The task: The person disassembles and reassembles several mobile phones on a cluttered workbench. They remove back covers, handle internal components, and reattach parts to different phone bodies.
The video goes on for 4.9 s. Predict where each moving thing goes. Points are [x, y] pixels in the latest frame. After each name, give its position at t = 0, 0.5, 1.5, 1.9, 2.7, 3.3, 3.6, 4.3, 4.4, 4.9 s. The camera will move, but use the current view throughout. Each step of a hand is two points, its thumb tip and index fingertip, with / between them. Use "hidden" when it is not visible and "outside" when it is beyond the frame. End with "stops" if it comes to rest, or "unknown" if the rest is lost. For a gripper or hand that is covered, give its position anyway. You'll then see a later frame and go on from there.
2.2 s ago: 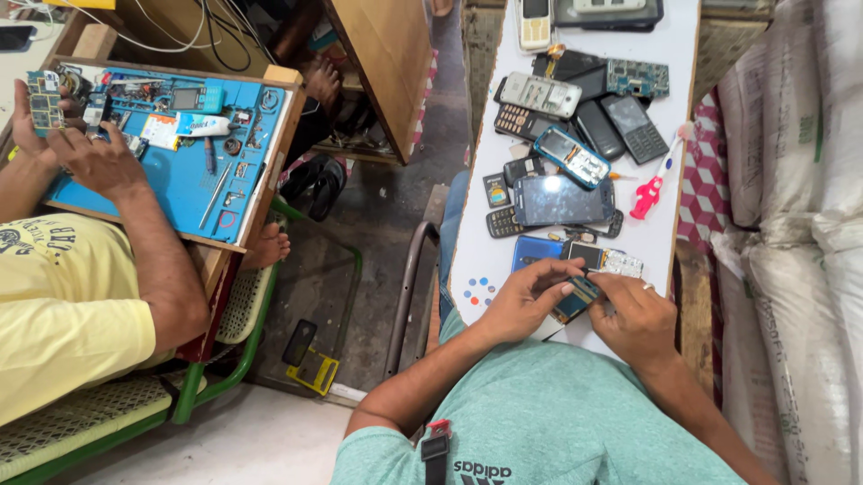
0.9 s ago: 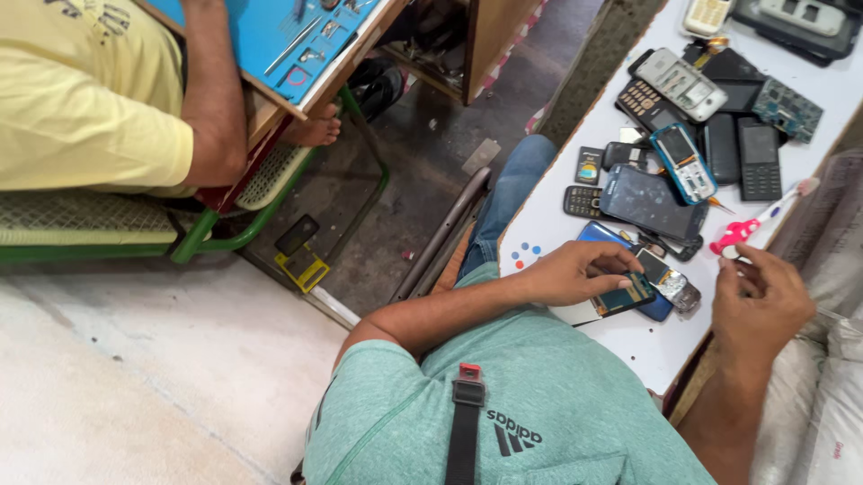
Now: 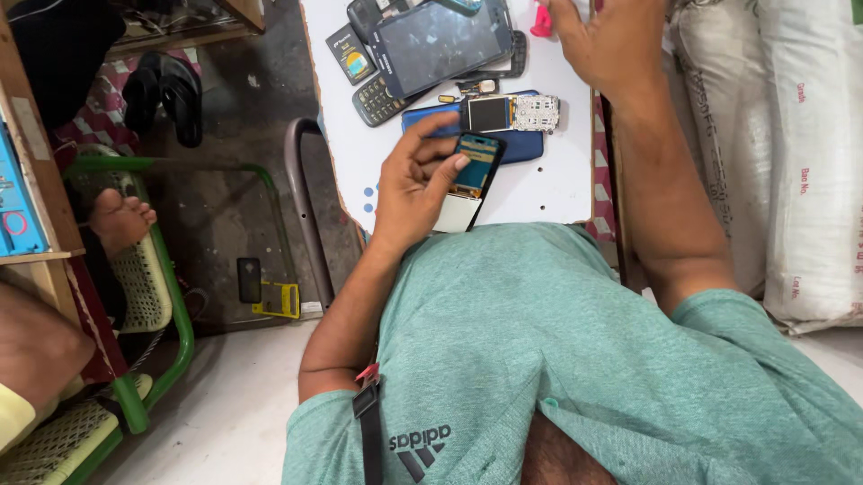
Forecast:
black keypad phone body with teal circuit board: [471, 175] [459, 150] [455, 144] [430, 139] [463, 158] [478, 137] [469, 124] [362, 103] [356, 104] [368, 101]
bare phone board with screen and white keypad contacts: [512, 113] [512, 113] [512, 113] [512, 113] [512, 113] [512, 113] [512, 113] [512, 113] [514, 105] [495, 134]
left hand: [463, 159]/[453, 117] [443, 137]/[440, 97] [439, 134]/[431, 92] [409, 127]/[387, 96] [415, 130]/[438, 101] [481, 178]/[456, 108] [476, 163]/[448, 98] [390, 132]/[341, 87] [383, 134]/[335, 88] [394, 131]/[344, 85]

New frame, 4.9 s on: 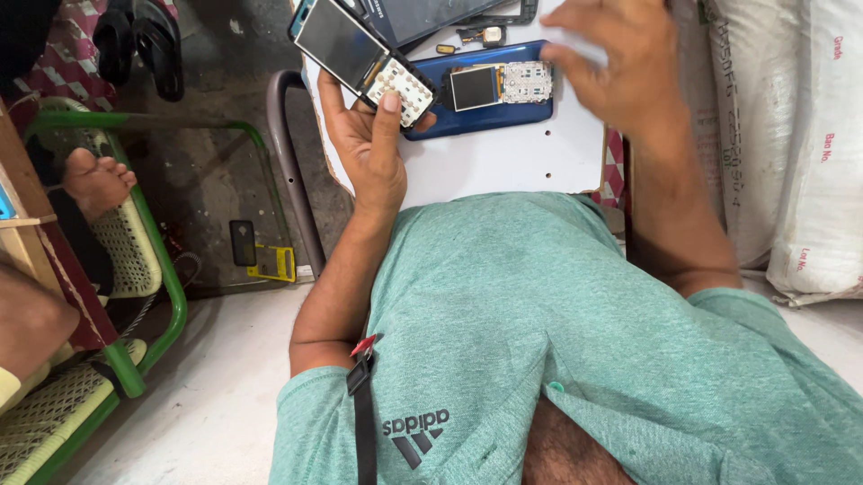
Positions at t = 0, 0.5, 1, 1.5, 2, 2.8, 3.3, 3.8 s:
black keypad phone body with teal circuit board: [361, 61] [369, 62] [367, 50] [378, 55] [414, 75] [454, 102] [439, 89] [394, 89]
black phone front cover with white-lettered keys: [510, 13] [504, 24] [498, 33] [545, 15] [537, 71] [458, 108] [464, 113] [512, 23]
left hand: [391, 95]/[335, 42] [397, 98]/[346, 46] [397, 93]/[343, 39] [408, 92]/[351, 37] [412, 114]/[390, 32] [454, 136]/[441, 50] [427, 125]/[421, 53] [402, 116]/[369, 46]
right hand: [540, 63]/[548, 36] [549, 11]/[551, 13] [572, 1]/outside outside outside [479, 156]/[461, 44] [478, 169]/[473, 80] [565, 6]/outside

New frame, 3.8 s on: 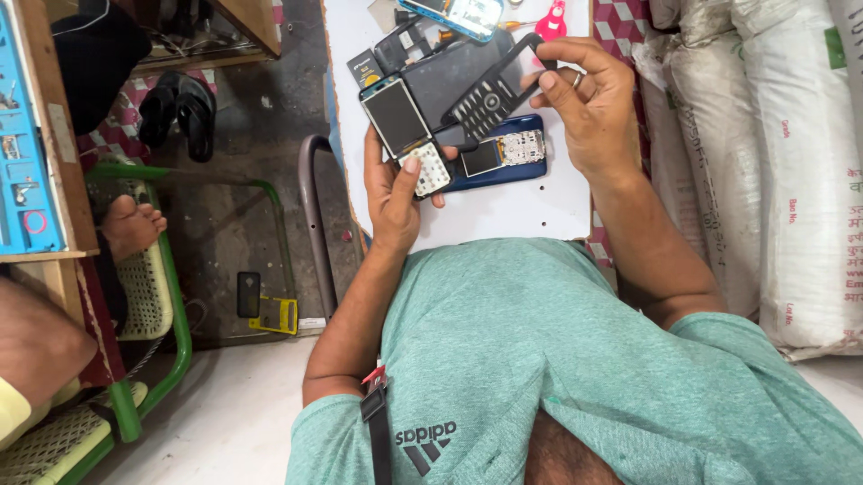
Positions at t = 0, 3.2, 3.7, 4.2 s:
black keypad phone body with teal circuit board: [406, 136] [410, 145] [410, 142] [425, 144]
left hand: [412, 157]/[386, 103] [430, 169]/[394, 115] [431, 170]/[397, 114] [443, 172]/[409, 114]

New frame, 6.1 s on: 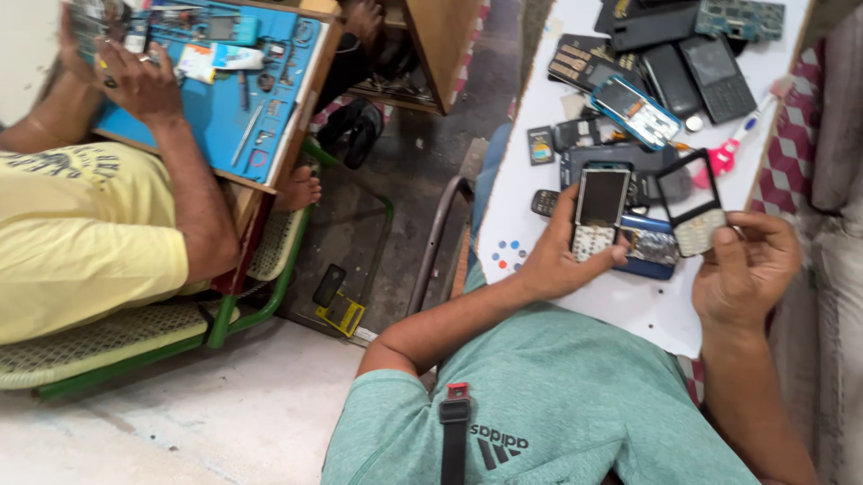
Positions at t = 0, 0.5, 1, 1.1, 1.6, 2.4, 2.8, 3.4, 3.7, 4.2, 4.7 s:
black keypad phone body with teal circuit board: [599, 216] [588, 205] [575, 198] [576, 197] [576, 197] [608, 203] [603, 200] [610, 202] [602, 188] [617, 195] [617, 195]
black phone front cover with white keypad backing: [692, 203] [646, 231] [630, 246] [623, 251] [632, 255] [657, 202] [660, 210] [661, 207] [647, 210] [625, 193] [621, 195]
left hand: [619, 252]/[600, 184] [620, 245]/[583, 172] [611, 233]/[582, 173] [608, 235]/[581, 174] [597, 227]/[568, 162] [603, 252]/[598, 164] [606, 252]/[595, 160] [608, 259]/[597, 164] [597, 262]/[575, 163] [603, 279]/[586, 176] [605, 281]/[588, 176]
right hand: [723, 232]/[735, 232] [684, 249]/[704, 234] [669, 255]/[631, 252] [655, 267]/[618, 259] [650, 289]/[632, 256] [644, 245]/[664, 211] [648, 245]/[665, 213] [646, 243]/[667, 210] [637, 239]/[664, 206] [598, 235]/[643, 199] [592, 238]/[639, 201]

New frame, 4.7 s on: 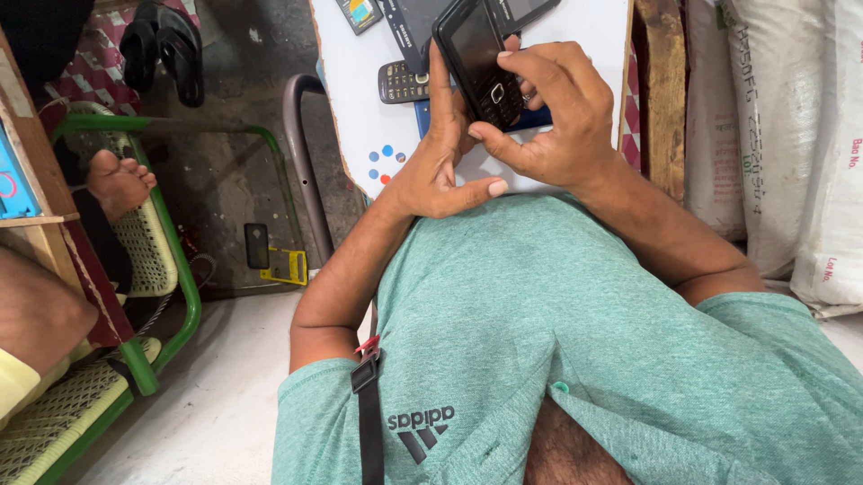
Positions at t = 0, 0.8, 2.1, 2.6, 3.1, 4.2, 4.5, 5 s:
black keypad phone body with teal circuit board: [475, 65] [475, 63] [526, 140] [491, 132] [518, 140] [495, 104] [476, 90] [482, 120]
black phone front cover with white keypad backing: [480, 62] [481, 61] [525, 135] [491, 130] [517, 135] [494, 101] [465, 78] [471, 109]
left hand: [502, 180]/[428, 53] [498, 178]/[431, 49] [504, 162]/[515, 116] [474, 129]/[501, 97] [493, 167]/[497, 117] [477, 119]/[472, 95] [449, 104]/[447, 74] [497, 151]/[487, 106]
right hand: [469, 134]/[504, 62] [466, 133]/[501, 56] [562, 108]/[553, 95] [543, 172]/[542, 85] [566, 134]/[576, 98] [533, 104]/[528, 86] [545, 87]/[533, 91] [518, 135]/[525, 99]

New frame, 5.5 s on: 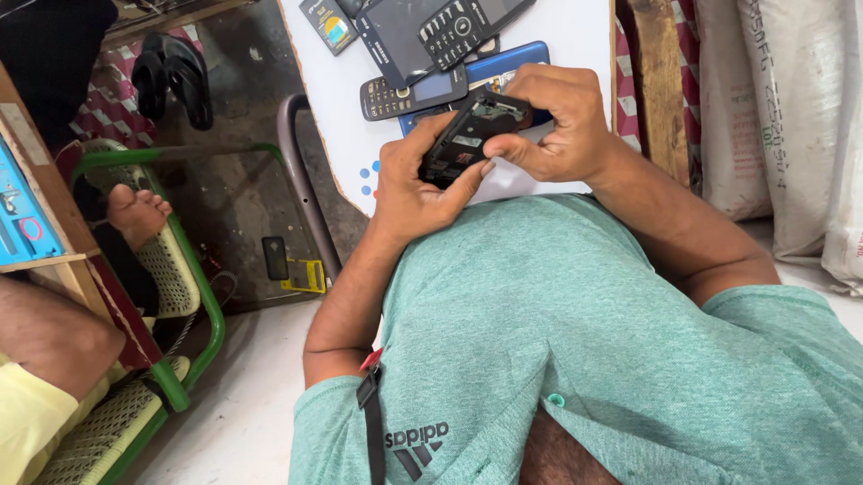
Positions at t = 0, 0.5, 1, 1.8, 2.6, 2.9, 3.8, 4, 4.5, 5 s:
black keypad phone body with teal circuit board: [472, 137] [472, 136] [462, 150] [447, 135] [445, 124] [444, 133] [444, 127] stops
left hand: [487, 167]/[469, 115] [488, 167]/[461, 108] [481, 177]/[442, 110] [471, 184]/[393, 104] [467, 171]/[388, 89] [468, 175]/[393, 90] [466, 168]/[400, 81] [467, 167]/[402, 82] [468, 168]/[403, 81] [467, 169]/[409, 81]
right hand: [488, 156]/[504, 114] [488, 149]/[503, 110] [484, 164]/[503, 144] [475, 154]/[486, 138] [472, 152]/[489, 137] [470, 159]/[488, 142] stops

